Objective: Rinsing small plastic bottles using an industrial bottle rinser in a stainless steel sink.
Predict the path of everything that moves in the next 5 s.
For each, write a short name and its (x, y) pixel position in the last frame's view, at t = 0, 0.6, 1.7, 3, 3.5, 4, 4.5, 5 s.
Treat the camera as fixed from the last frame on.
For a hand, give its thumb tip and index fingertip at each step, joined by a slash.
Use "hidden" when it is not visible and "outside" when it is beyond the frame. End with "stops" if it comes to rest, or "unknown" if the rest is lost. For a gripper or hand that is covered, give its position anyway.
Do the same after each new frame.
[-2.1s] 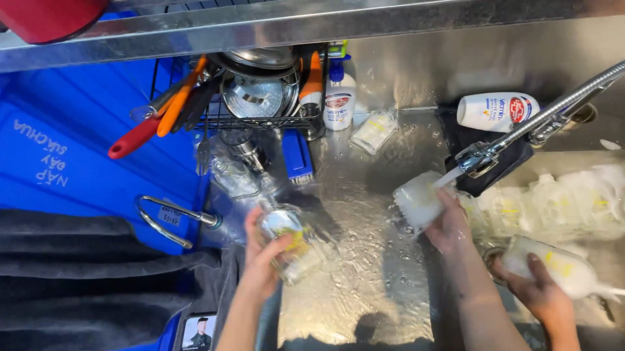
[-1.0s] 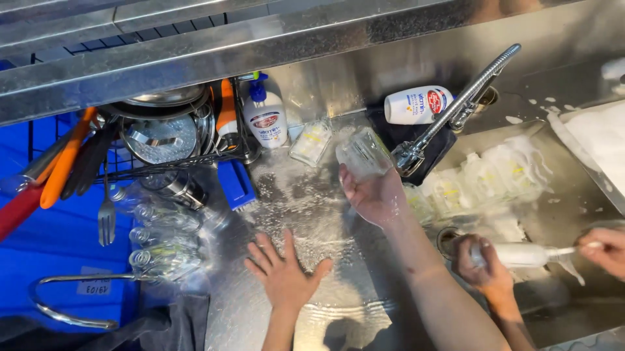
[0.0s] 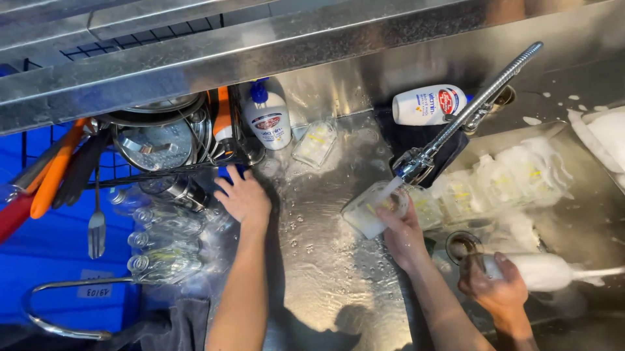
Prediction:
clear bottle with yellow print: (374, 209) (372, 214) (370, 206) (350, 165) (344, 153) stops
clear bottle with yellow print: hidden hidden hidden hidden hidden hidden (453, 176) (353, 211)
clear bottle with yellow print: hidden hidden hidden hidden hidden hidden (435, 195) (378, 199)
blue scrub brush: (230, 175) (213, 200) stops
left hand: (251, 179)/(251, 177) (302, 179)/(293, 157) (369, 241)/(351, 198) (362, 273)/(317, 210) (353, 271)/(314, 209) (358, 264)/(316, 210) (357, 269)/(317, 210) (374, 230)/(347, 209)
right hand: (372, 211)/(387, 190) (363, 215)/(381, 199) (363, 209)/(383, 192) (358, 146)/(381, 149) (424, 174)/(434, 170) (395, 207)/(412, 194) (434, 189)/(469, 176) (381, 205)/(385, 192)

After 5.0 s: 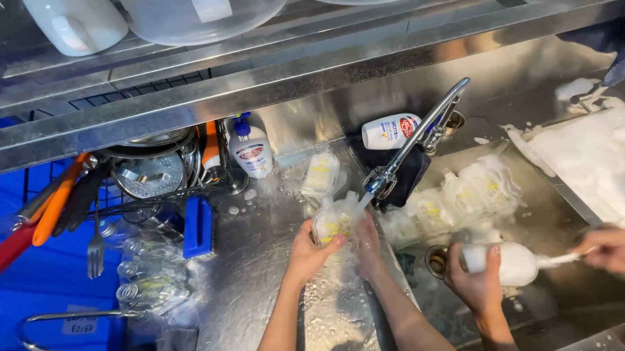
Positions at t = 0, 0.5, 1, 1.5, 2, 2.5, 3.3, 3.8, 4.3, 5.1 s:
clear bottle with yellow print: (330, 224) (287, 210) stops
clear bottle with yellow print: (352, 212) (345, 220) (348, 219) (357, 212) (344, 201) (344, 190) (344, 225) (342, 227) (350, 242) (341, 245)
left hand: (348, 238)/(324, 223) (287, 214)/(264, 212) (317, 253)/(274, 234) (316, 252)/(274, 230) (315, 252)/(273, 231) (315, 253)/(271, 232) (315, 254)/(273, 236) (307, 256)/(274, 234) (360, 239)/(338, 211) (339, 220)/(328, 211)
right hand: (353, 216)/(358, 205) (349, 219)/(360, 207) (351, 232)/(368, 208) (370, 201)/(374, 204) (355, 196)/(333, 208) (352, 186)/(337, 210) (341, 229)/(349, 210) (344, 230)/(353, 210) (379, 233)/(370, 220) (342, 250)/(349, 218)

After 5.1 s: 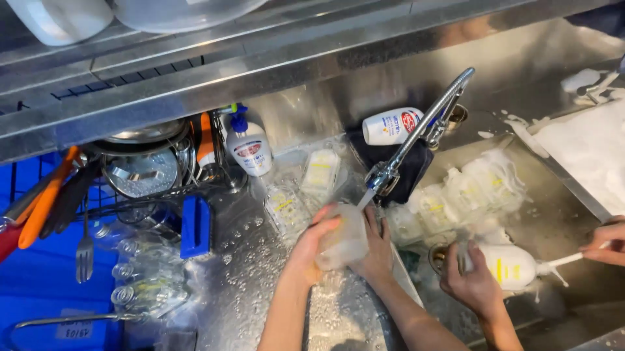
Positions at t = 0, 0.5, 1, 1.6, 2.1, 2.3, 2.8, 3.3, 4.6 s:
clear bottle with yellow print: (320, 173) (320, 173) (320, 173) (320, 173) (320, 173) (326, 152) (338, 219) (354, 212) (306, 198)
clear bottle with yellow print: (342, 237) (329, 213) (331, 226) (332, 217) (291, 239) (262, 244) (252, 233) stops
left hand: (339, 211)/(328, 202) (319, 203)/(334, 213) (322, 204)/(334, 218) (322, 207)/(333, 214) (284, 226)/(265, 219) (257, 234)/(238, 235) (271, 245)/(255, 230) (376, 289)/(346, 251) (315, 209)/(286, 180)
right hand: (343, 242)/(349, 209) (345, 234)/(349, 208) (344, 234)/(349, 206) (346, 234)/(351, 208) (324, 173)/(345, 158) (302, 164)/(346, 139) (336, 219)/(354, 199) (349, 213)/(364, 192) (329, 194)/(332, 194)

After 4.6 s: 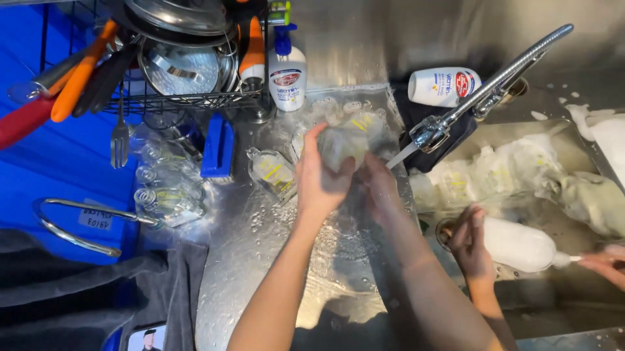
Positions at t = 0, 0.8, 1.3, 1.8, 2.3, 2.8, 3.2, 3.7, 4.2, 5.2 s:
clear bottle with yellow print: (342, 149) (367, 149) (378, 178) (382, 173) (383, 174) (379, 179) (370, 174) (350, 190) (336, 172) (317, 144)
clear bottle with yellow print: (363, 125) (363, 125) (363, 125) (363, 125) (363, 125) (363, 125) (363, 125) (363, 125) (365, 128) (378, 174)
left hand: (352, 160)/(328, 124) (357, 255)/(333, 218) (372, 169)/(359, 164) (362, 203)/(358, 185) (365, 242)/(349, 212) (341, 203)/(341, 186) (339, 186)/(343, 181) (341, 176)/(348, 181) (326, 163)/(347, 177) (314, 139)/(301, 126)
right hand: (364, 150)/(365, 152) (361, 158)/(371, 141) (389, 198)/(388, 170) (376, 173)/(398, 157) (386, 166)/(399, 152) (382, 157)/(379, 160) (370, 157)/(366, 159) (374, 145)/(391, 138) (328, 151)/(366, 114) (375, 173)/(392, 156)

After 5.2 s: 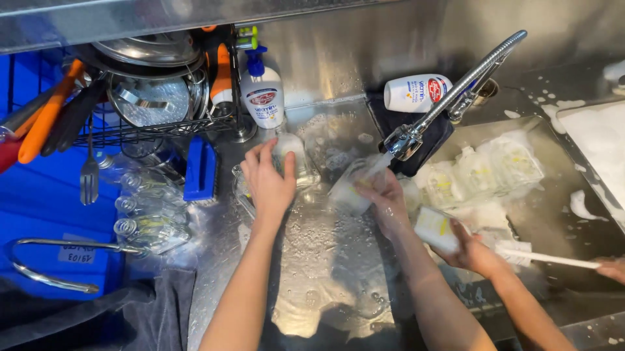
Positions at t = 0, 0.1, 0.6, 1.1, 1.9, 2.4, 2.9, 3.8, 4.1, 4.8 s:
left hand: (290, 155)/(276, 143) (301, 172)/(292, 159) (356, 188)/(331, 171) (346, 169)/(341, 159) (339, 168)/(337, 167) (346, 167)/(341, 169) (359, 201)/(353, 156) (350, 238)/(323, 204) (358, 261)/(326, 209) (357, 259)/(326, 209)
right hand: (354, 182)/(370, 164) (358, 182)/(374, 164) (352, 175)/(357, 177) (367, 174)/(362, 175) (364, 178)/(359, 182) (358, 177)/(356, 182) (358, 189)/(374, 175) (361, 182)/(378, 167) (363, 181)/(372, 165) (366, 180)/(371, 166)

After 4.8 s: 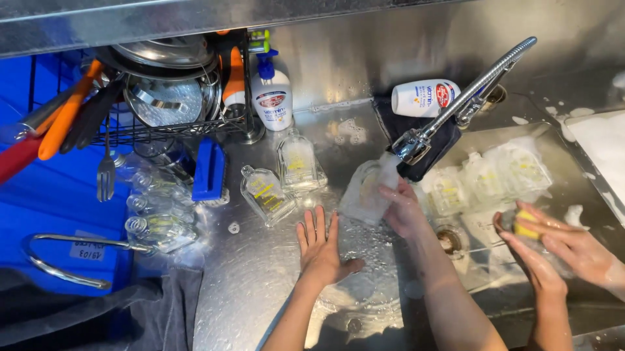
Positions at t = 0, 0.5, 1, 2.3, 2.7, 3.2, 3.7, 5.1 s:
clear bottle with yellow print: (298, 162) (298, 162) (298, 162) (306, 157) (370, 186) (363, 183) (350, 174) (373, 184)
clear bottle with yellow print: (370, 190) (357, 173) (356, 150) (344, 144) (336, 130) stops
left hand: (364, 263)/(333, 211) (364, 263)/(334, 211) (363, 262)/(339, 214) (330, 182)/(299, 149) (351, 219)/(334, 179) (331, 210)/(332, 181) (361, 181)/(334, 172) (339, 176)/(323, 151)
right hand: (374, 184)/(379, 170) (364, 157)/(362, 159) (363, 154)/(342, 161) (348, 158)/(367, 147) (362, 188)/(376, 170) (370, 161)/(370, 162) (359, 158)/(348, 170) (368, 187)/(384, 166)

